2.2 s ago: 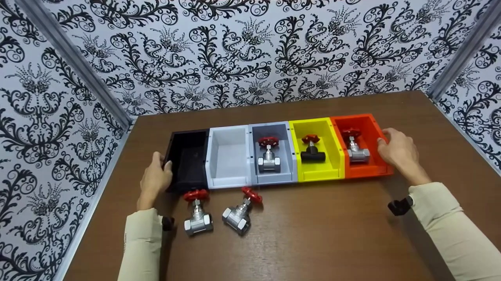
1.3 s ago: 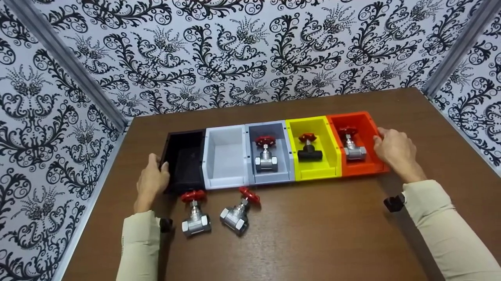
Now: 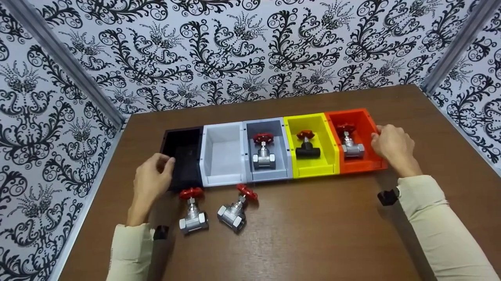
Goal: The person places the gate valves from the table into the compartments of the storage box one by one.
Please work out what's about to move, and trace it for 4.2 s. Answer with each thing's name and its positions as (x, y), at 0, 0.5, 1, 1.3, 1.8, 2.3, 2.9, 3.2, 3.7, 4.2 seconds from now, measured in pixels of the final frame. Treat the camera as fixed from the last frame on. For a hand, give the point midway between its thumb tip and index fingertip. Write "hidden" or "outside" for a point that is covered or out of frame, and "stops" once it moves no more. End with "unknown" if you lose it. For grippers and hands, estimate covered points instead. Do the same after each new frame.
left hand: (174, 163) (195, 171) (213, 179) (219, 184) (227, 189) (233, 193) (239, 197) (242, 201) (246, 205) (247, 202)

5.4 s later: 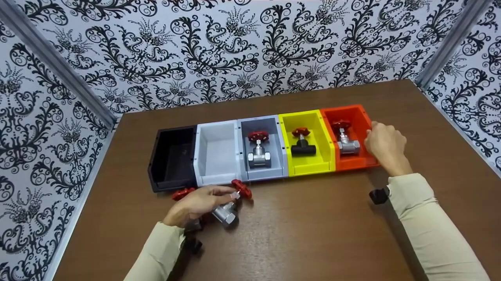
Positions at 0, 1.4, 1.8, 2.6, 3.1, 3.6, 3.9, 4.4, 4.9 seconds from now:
silver gate valve with red handwheel: (230, 204) (231, 206) (231, 206) (231, 206) (230, 206) (230, 207) (229, 206) (214, 185) (207, 167)
left hand: (239, 197) (241, 207) (240, 207) (241, 207) (241, 208) (241, 209) (239, 207) (224, 183) (213, 161)

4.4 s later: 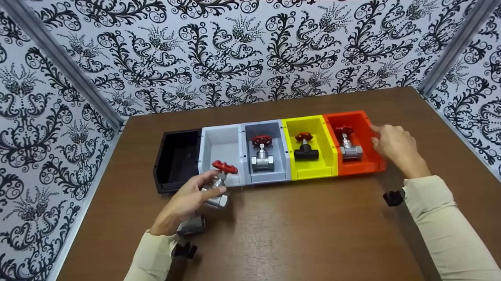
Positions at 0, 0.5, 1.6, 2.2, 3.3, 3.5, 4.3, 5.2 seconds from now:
silver gate valve with red handwheel: (218, 187) (211, 169) (221, 155) (225, 152) (227, 154) stops
left hand: (227, 185) (217, 164) (226, 150) (230, 149) (233, 151) (235, 152) (233, 153) (233, 156)

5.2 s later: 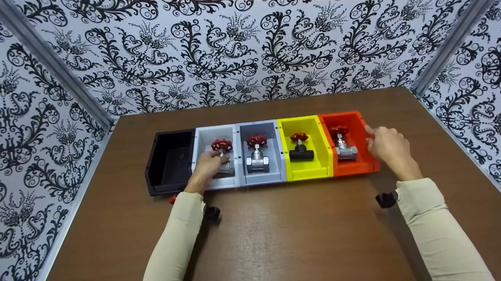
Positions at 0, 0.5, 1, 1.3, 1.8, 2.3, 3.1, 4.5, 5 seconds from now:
left hand: (228, 157) (227, 157) (227, 159) (227, 159) (226, 158) (225, 155) (223, 154) (170, 187) (163, 201)

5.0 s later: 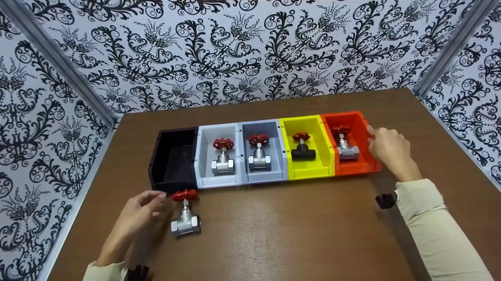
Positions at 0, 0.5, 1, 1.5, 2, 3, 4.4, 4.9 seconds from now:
silver gate valve with red handwheel: (186, 215) (186, 215) (186, 215) (186, 215) (186, 215) (185, 215) (180, 217) (174, 212)
left hand: (166, 198) (175, 202) (179, 206) (183, 206) (188, 207) (190, 211) (189, 211) (184, 207)

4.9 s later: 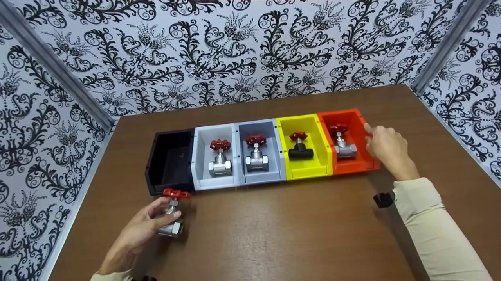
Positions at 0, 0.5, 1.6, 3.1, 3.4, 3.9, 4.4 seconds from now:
silver gate valve with red handwheel: (171, 215) (170, 211) (169, 201) (172, 169) (174, 165) (174, 161) (174, 160)
left hand: (181, 210) (179, 206) (176, 196) (177, 164) (177, 160) stops

